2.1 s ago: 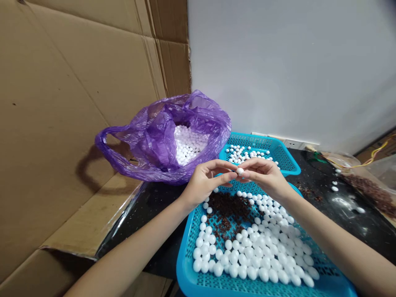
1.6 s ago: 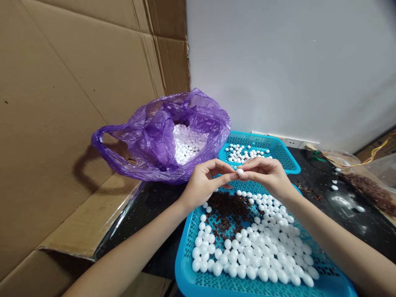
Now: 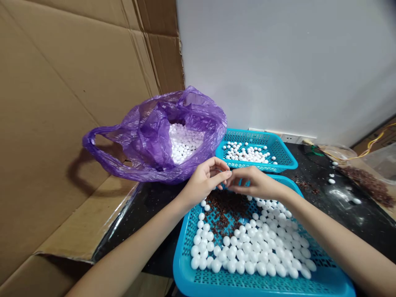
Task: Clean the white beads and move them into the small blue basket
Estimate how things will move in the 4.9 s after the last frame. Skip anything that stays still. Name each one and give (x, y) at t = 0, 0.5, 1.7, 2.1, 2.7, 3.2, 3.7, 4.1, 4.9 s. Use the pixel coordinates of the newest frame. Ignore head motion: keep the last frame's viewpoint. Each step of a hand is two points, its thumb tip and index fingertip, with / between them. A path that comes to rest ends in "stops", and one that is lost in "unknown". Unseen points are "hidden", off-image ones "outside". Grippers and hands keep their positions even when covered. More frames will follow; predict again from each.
white bead: hidden hidden (234, 224) (231, 220) (228, 195) (232, 224) (248, 210) (252, 148) (293, 130)
left hand: (233, 173)/(228, 171) (240, 191)/(240, 192) (230, 233)/(234, 222) (228, 229)/(233, 219) (231, 199)/(233, 195) (238, 235)/(234, 222) (254, 222)/(246, 206) (254, 146)/(252, 149) (299, 135)/(292, 130)
right hand: (231, 190)/(226, 189) (235, 208)/(231, 208) (236, 200)/(231, 200) (232, 203)/(227, 200) (249, 202)/(246, 196) (287, 233)/(276, 218) (275, 207)/(263, 201) (270, 157)/(270, 154) (320, 131)/(324, 131)

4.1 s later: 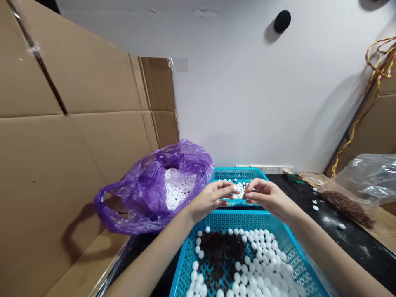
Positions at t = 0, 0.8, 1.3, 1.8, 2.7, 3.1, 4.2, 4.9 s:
white bead: (236, 189) (252, 178) (250, 178) (250, 179) (250, 180) (250, 181) (244, 175) hidden
left hand: (236, 188)/(237, 190) (255, 181)/(252, 177) (252, 183)/(249, 179) (251, 185)/(249, 181) (250, 186)/(250, 182) (250, 187)/(251, 184) (246, 179)/(243, 175) (224, 191)/(228, 193)
right hand: (248, 196)/(249, 193) (262, 179)/(268, 177) (262, 177)/(267, 178) (260, 177)/(266, 177) (256, 180)/(263, 178) (254, 181)/(262, 178) (258, 170)/(258, 172) (250, 201)/(247, 206)

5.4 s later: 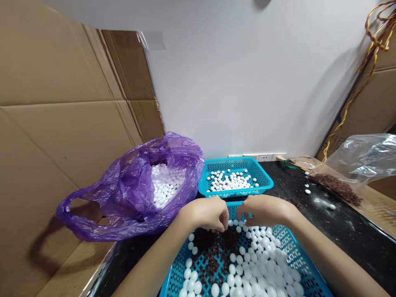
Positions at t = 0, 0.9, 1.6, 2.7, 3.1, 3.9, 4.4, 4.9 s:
white bead: hidden hidden hidden (258, 194) (256, 191) (249, 192) (249, 193) (250, 201)
left hand: (221, 230)/(227, 237) (225, 240)/(229, 245) (230, 238)/(232, 242) (249, 207)/(249, 200) (254, 216)/(248, 208) (254, 215)/(239, 205) (253, 214)/(238, 204) (257, 227)/(251, 189)
right hand: (249, 222)/(239, 225) (246, 233)/(239, 228) (257, 220)/(253, 218) (264, 201)/(256, 192) (261, 197)/(253, 189) (255, 196)/(247, 189) (254, 196)/(246, 192) (256, 205)/(250, 198)

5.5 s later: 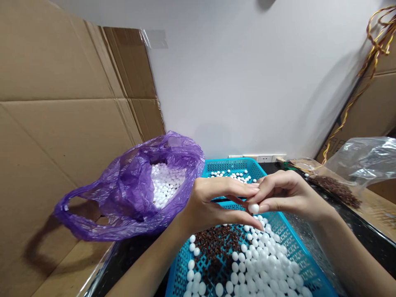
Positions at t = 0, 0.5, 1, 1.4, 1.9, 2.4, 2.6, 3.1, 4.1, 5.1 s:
white bead: (254, 208) (252, 209) (255, 206) (256, 210) (250, 189) hidden hidden hidden hidden hidden
left hand: (263, 235)/(261, 196) (263, 229)/(261, 200) (257, 237)/(260, 193) (249, 221)/(264, 194) (242, 196)/(255, 177) (234, 198)/(240, 200) (230, 215)/(233, 221) (230, 232)/(234, 235) (225, 242)/(231, 243) (225, 246)/(230, 246)
right hand: (259, 214)/(256, 207) (259, 216)/(255, 209) (260, 214)/(257, 205) (261, 215)/(258, 209) (255, 194)/(252, 187) (248, 166)/(244, 158) (246, 188)/(240, 188) (247, 247)/(248, 243) (250, 254)/(254, 247) (250, 254)/(253, 247)

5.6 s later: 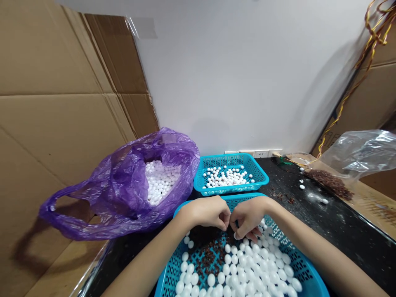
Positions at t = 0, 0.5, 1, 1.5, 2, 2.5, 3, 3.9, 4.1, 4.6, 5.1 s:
white bead: (236, 236) (230, 198) (236, 178) (235, 180) (235, 182) (235, 184) (235, 185) (237, 171) (241, 170) hidden hidden
left hand: (224, 230)/(226, 232) (231, 190)/(230, 189) (230, 181)/(224, 183) (227, 181)/(229, 183) (230, 183)/(228, 184) (230, 184)/(229, 184) (234, 185)/(227, 184) (225, 169)/(222, 175) (231, 182)/(229, 185) (228, 235)/(232, 237) (228, 237)/(233, 238)
right hand: (239, 242)/(244, 238) (232, 204)/(231, 202) (240, 186)/(233, 182) (239, 189)/(232, 185) (239, 189)/(235, 189) (239, 191)/(236, 192) (239, 191)/(234, 193) (240, 175)/(240, 177) (243, 171)/(246, 176) (246, 218)/(241, 223) (248, 230)/(244, 227)

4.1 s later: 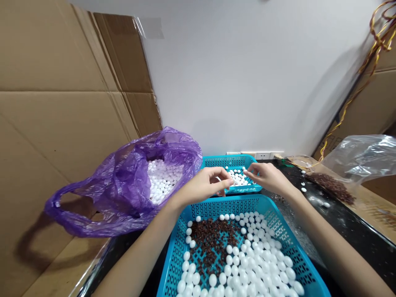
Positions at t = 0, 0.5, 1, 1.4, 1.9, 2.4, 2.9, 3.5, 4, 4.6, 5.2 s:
left hand: (236, 182)/(233, 186) (231, 235)/(234, 238) (230, 238)/(235, 239) (229, 238)/(238, 240) (231, 234)/(234, 239) (230, 241)/(231, 242) (229, 244)/(231, 244) (229, 231)/(231, 234) (234, 225)/(232, 227) (228, 230)/(222, 233) (223, 230)/(219, 235)
right hand: (246, 172)/(249, 177) (248, 219)/(243, 224) (250, 231)/(246, 228) (250, 231)/(243, 226) (254, 230)/(243, 225) (247, 241)/(245, 235) (256, 252)/(250, 247) (256, 240)/(246, 234) (253, 236)/(242, 234) (254, 233)/(245, 235) (254, 234)/(247, 237)

